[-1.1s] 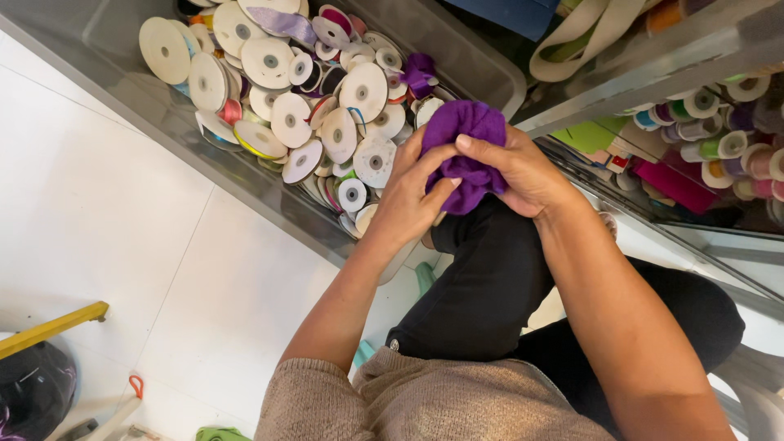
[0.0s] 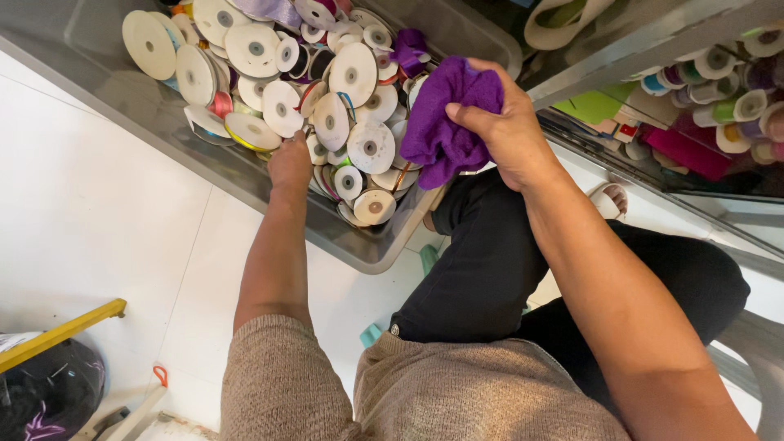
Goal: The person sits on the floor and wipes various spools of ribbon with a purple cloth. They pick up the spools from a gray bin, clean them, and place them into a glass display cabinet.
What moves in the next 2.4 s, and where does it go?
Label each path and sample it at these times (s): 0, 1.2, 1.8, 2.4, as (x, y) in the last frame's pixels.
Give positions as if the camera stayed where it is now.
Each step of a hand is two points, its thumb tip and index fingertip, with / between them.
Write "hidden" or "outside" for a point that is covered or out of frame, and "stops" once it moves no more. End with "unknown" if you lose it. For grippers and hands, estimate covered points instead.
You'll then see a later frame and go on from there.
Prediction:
purple cloth: (451, 120) (499, 89) (498, 94) (500, 96)
white ribbon spool: (371, 147) (387, 148) (383, 141) (392, 150)
left hand: (295, 155)/(300, 144) (383, 133)/(383, 113) (376, 152)/(368, 126) (377, 170)/(358, 129)
right hand: (450, 108)/(462, 67) (504, 76)/(526, 50) (503, 79)/(523, 58) (505, 83)/(523, 63)

